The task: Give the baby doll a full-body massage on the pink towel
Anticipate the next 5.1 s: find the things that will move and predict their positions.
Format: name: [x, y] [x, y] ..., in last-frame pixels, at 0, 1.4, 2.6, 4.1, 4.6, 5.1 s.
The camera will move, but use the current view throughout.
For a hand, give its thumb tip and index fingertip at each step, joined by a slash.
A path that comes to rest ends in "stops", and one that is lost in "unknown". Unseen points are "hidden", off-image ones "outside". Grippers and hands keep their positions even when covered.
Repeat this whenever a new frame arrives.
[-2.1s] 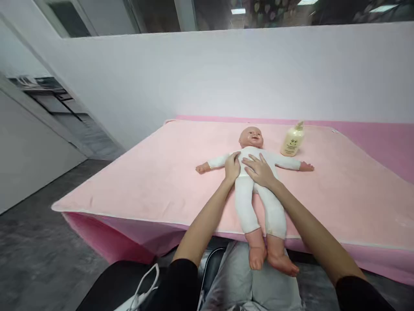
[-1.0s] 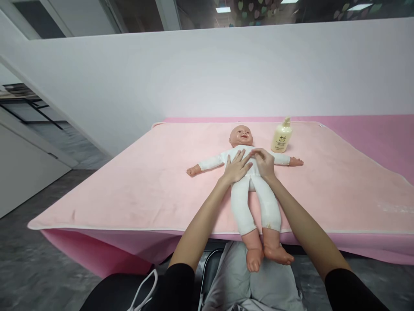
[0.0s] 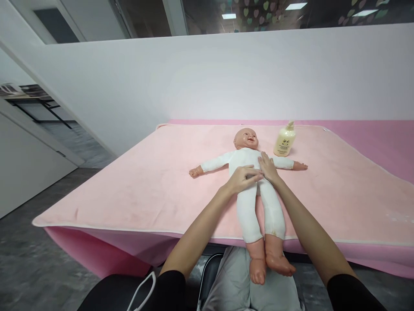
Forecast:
left hand: [261, 175]/[265, 178] [243, 162]/[242, 153] [204, 161]/[204, 164] [185, 159]/[191, 160] unknown
right hand: [259, 157]/[260, 152] [249, 157]/[257, 150] [290, 158]/[289, 164] [293, 154]/[297, 156] unknown

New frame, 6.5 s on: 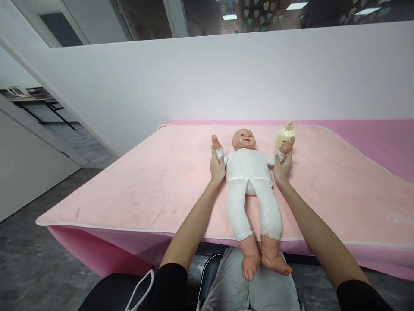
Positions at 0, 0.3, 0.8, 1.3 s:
left hand: [222, 157]/[210, 146] [225, 162]/[231, 148] [226, 162]/[232, 149] [214, 155]/[197, 149]
right hand: [277, 157]/[290, 145] [273, 163]/[268, 147] [270, 163]/[264, 151] [280, 157]/[295, 145]

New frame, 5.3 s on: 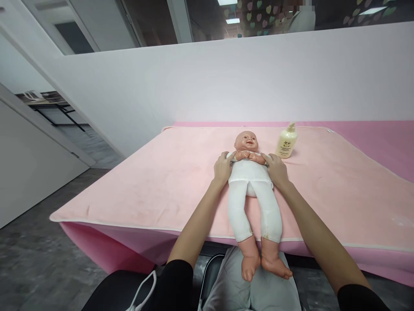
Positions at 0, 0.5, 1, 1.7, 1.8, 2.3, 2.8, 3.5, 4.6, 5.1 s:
right hand: [269, 164]/[261, 155] [285, 160]/[289, 155] [275, 160]/[272, 146] [283, 157]/[290, 152] [285, 159]/[289, 157] [280, 159]/[284, 155] [270, 160]/[269, 153] [272, 158]/[270, 149] [267, 158]/[265, 158] [267, 157]/[267, 160]

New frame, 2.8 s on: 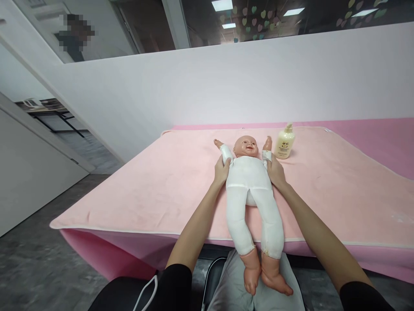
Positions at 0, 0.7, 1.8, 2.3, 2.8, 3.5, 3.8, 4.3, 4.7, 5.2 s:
left hand: [229, 159]/[230, 157] [227, 158]/[225, 151] [228, 158]/[228, 165] [230, 160]/[230, 161] [227, 167]/[225, 166] [229, 159]/[229, 163] [229, 162]/[226, 170] [229, 165]/[227, 164] [232, 170]/[232, 164] [226, 158]/[224, 158]
right hand: [269, 160]/[268, 154] [271, 159]/[269, 150] [266, 159]/[264, 159] [266, 158]/[266, 161] [271, 166]/[270, 165] [267, 159]/[268, 164] [265, 159]/[267, 165] [273, 161]/[273, 161] [271, 166]/[269, 160] [266, 158]/[265, 159]

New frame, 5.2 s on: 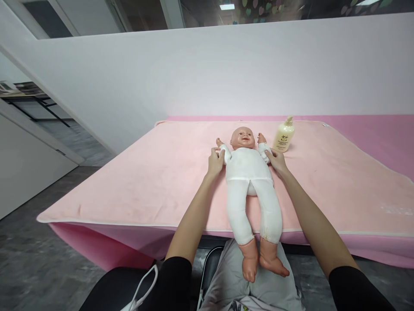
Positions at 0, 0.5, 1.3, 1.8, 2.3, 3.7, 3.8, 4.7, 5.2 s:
left hand: [224, 151]/[222, 151] [225, 152]/[222, 149] [228, 163]/[232, 157] [230, 152]/[228, 155] [227, 153]/[225, 160] [228, 151]/[225, 162] [229, 153]/[224, 163] [230, 157]/[228, 154] [228, 150]/[226, 158]
right hand: [264, 151]/[263, 152] [264, 152]/[262, 152] [268, 158]/[267, 155] [267, 152]/[264, 152] [269, 153]/[270, 158] [266, 150]/[269, 158] [264, 150]/[269, 160] [273, 151]/[273, 151] [268, 150]/[267, 149]

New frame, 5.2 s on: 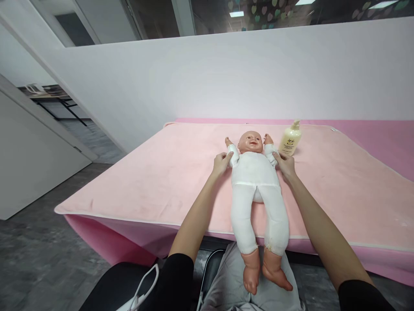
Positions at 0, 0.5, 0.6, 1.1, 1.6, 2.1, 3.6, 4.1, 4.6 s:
left hand: [234, 153]/[231, 160] [234, 153]/[232, 154] [232, 153]/[231, 149] [235, 156]/[235, 152] [235, 156]/[231, 165] [230, 154]/[230, 148] [226, 153]/[223, 150] [215, 156]/[210, 154] [203, 153]/[192, 145]
right hand: [273, 153]/[272, 152] [275, 151]/[276, 149] [279, 150]/[280, 146] [278, 154]/[280, 149] [272, 156]/[272, 158] [281, 152]/[282, 148] [289, 153]/[290, 150] [301, 157]/[302, 154] [311, 160]/[311, 157]

